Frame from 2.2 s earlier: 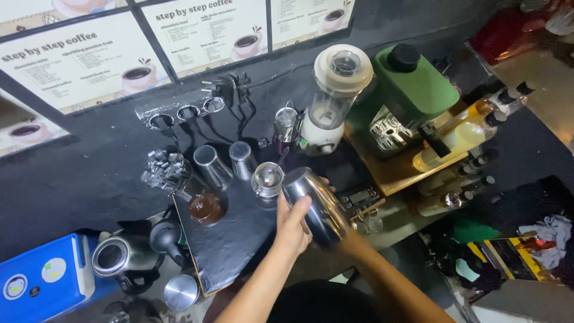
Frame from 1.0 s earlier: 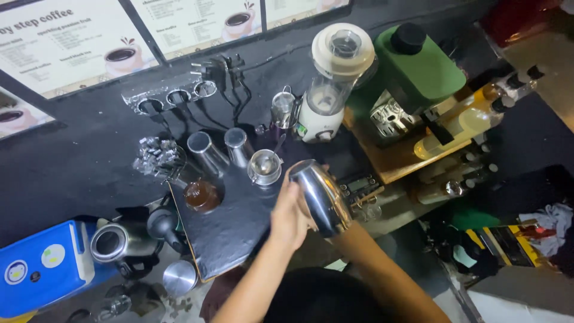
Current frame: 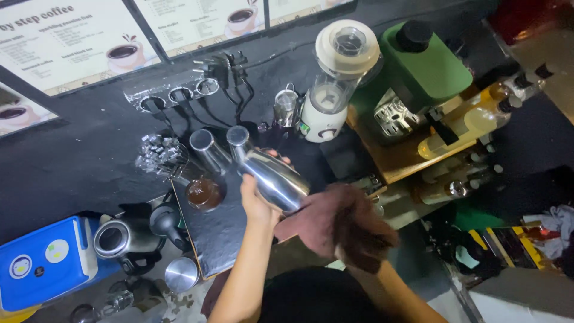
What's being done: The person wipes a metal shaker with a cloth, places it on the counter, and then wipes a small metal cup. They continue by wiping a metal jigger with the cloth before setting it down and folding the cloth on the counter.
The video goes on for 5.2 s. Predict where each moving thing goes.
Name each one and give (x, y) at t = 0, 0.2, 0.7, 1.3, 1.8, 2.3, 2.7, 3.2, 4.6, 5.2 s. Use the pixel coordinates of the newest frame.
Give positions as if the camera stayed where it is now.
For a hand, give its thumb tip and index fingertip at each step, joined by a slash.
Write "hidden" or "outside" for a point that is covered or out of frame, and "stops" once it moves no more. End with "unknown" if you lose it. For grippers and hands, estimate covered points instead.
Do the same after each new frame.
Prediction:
steel shaker tumbler: (274, 179) (298, 179) (297, 181) (317, 203) (326, 218) (306, 177) (303, 175) (300, 175) (291, 154) (260, 111)
brown wiping cloth: (341, 224) (314, 199) (305, 207) (328, 187) (355, 180) (333, 199) (323, 197) (324, 189) (314, 196) (314, 196)
left hand: (248, 172)/(262, 151) (286, 188)/(295, 162) (280, 183)/(306, 170) (290, 175)/(298, 164) (318, 221)/(326, 171) (309, 207)/(289, 152) (296, 187)/(298, 157) (288, 192)/(288, 158) (302, 170)/(273, 130) (268, 127)/(248, 95)
right hand: (334, 216)/(344, 185) (308, 216)/(323, 181) (300, 230)/(317, 182) (336, 185)/(320, 170) (347, 176)/(351, 153) (306, 201)/(320, 171) (301, 206)/(318, 171) (312, 196)/(325, 159) (302, 172)/(306, 129) (264, 124)/(260, 90)

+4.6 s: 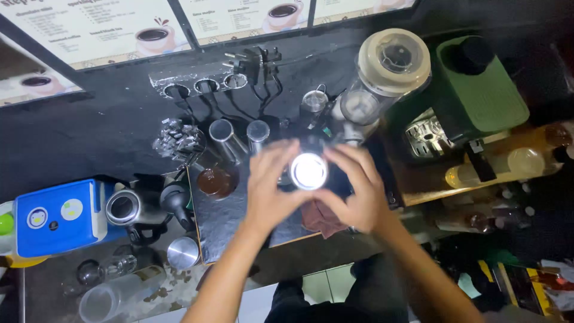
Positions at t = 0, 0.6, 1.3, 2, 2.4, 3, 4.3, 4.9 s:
steel shaker tumbler: (309, 171) (285, 115) (285, 123) (284, 126) (283, 129) (283, 130) (283, 134) (284, 139)
left hand: (317, 189)/(295, 143) (290, 133)/(274, 97) (289, 137)/(277, 110) (283, 143)/(280, 114) (282, 143)/(277, 117) (271, 142)/(276, 118) (297, 184)/(266, 150) (293, 190)/(267, 162)
right hand: (317, 192)/(330, 150) (287, 130)/(288, 93) (287, 136)/(294, 111) (282, 141)/(292, 110) (283, 142)/(289, 115) (287, 142)/(294, 127) (283, 146)/(294, 129) (318, 163)/(317, 155)

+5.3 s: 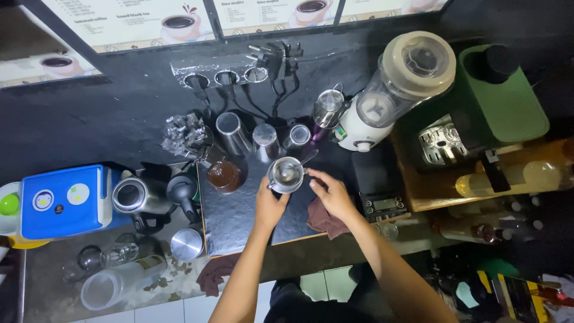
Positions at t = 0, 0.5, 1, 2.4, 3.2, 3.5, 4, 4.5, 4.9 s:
metal cup with strainer and spoon: (286, 174) (273, 199) stops
left hand: (289, 189)/(276, 170) (256, 230)/(225, 202) (301, 157)/(306, 124) (292, 151)/(296, 118) (203, 168)/(178, 156) (204, 165)/(185, 150) (203, 203)/(179, 193) (360, 281)/(361, 259) (382, 237)/(371, 217)
right hand: (311, 184)/(309, 170) (309, 194)/(305, 185) (306, 155)/(317, 139) (301, 166)/(307, 152) (270, 170)/(261, 156) (265, 171)/(259, 151) (322, 185)/(319, 174) (395, 267)/(396, 263) (392, 254)/(395, 250)

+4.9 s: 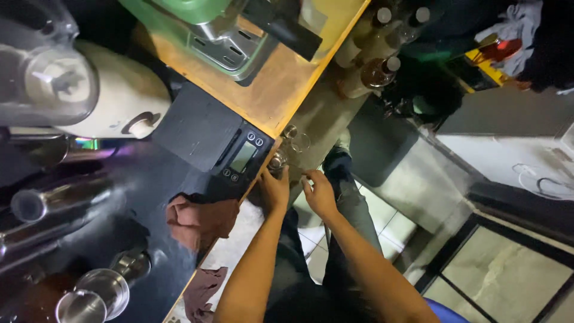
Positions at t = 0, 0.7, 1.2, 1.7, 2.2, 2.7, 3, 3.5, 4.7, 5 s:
brown wiping cloth: (199, 221) (199, 218) (183, 239) (206, 221) (181, 261) (207, 244) (230, 278) (205, 256) (247, 214) (252, 236)
domed steel shaker lid: (276, 163) (272, 255) (156, 255) (142, 262) (101, 301) outside outside hidden outside outside
left hand: (287, 167)/(263, 158) (263, 259)/(258, 244) (130, 265)/(152, 239) (98, 268)/(135, 248) (92, 305)/(102, 277) outside outside/(96, 308) (140, 302)/(135, 289) outside outside
right hand: (302, 180)/(303, 171) (211, 237)/(194, 223) (160, 304)/(127, 284) (169, 278)/(166, 247) outside outside/(167, 313) outside (180, 302)/(154, 286) (193, 286)/(195, 263) (207, 275)/(200, 251)

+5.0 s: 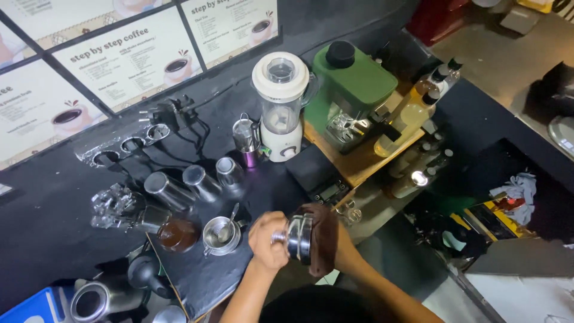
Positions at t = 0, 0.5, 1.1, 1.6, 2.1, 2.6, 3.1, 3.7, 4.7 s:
brown wiping cloth: (323, 237) (331, 215) (329, 221) (295, 213) (274, 209) (305, 202) (301, 203) (306, 204) (305, 207)
domed steel shaker lid: (298, 238) (287, 208) (301, 236) (280, 209) (303, 216) (291, 210) (290, 202) (281, 207) (281, 199)
left hand: (280, 235)/(284, 218) (275, 226)/(263, 207) (290, 219)/(291, 228) (267, 204)/(276, 219) (312, 243)/(301, 236) (283, 204)/(293, 208) (280, 200)/(285, 209) (258, 188)/(270, 191) (278, 195)/(267, 185)
right hand: (301, 233)/(304, 213) (299, 229)/(307, 209) (315, 198)/(309, 198) (287, 249)/(299, 195) (320, 202)/(309, 203) (308, 211)/(309, 197) (304, 207)/(305, 195) (319, 196)/(301, 184) (296, 213)/(295, 198)

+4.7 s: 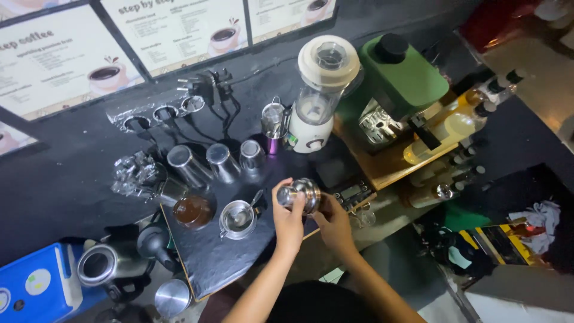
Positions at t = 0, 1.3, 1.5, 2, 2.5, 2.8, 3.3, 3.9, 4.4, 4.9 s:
brown wiping cloth: (323, 208) (306, 205) (304, 205) (304, 205) (304, 205) (304, 205) (304, 205) (312, 196) (316, 228) (337, 229)
domed steel shaker lid: (300, 196) (269, 171) (271, 177) stops
small clear measuring glass: (366, 217) (366, 217) (366, 217) (366, 217) (366, 217) (368, 217) (365, 248) (299, 219) (312, 223) (326, 222)
left hand: (301, 193)/(291, 181) (288, 181)/(260, 173) (300, 194)/(273, 182) (307, 214)/(308, 198) (361, 252)/(363, 240) (360, 232)/(359, 229) (375, 238)/(368, 225) (293, 220)/(289, 202) (307, 242)/(308, 213) (333, 222)/(330, 201)
right hand: (313, 212)/(314, 197) (282, 176)/(276, 155) (288, 176)/(290, 158) (315, 211)/(314, 194) (370, 233)/(378, 226) (371, 219)/(387, 203) (386, 251)/(390, 235) (325, 195)/(322, 189) (341, 256)/(316, 235) (340, 235)/(332, 227)

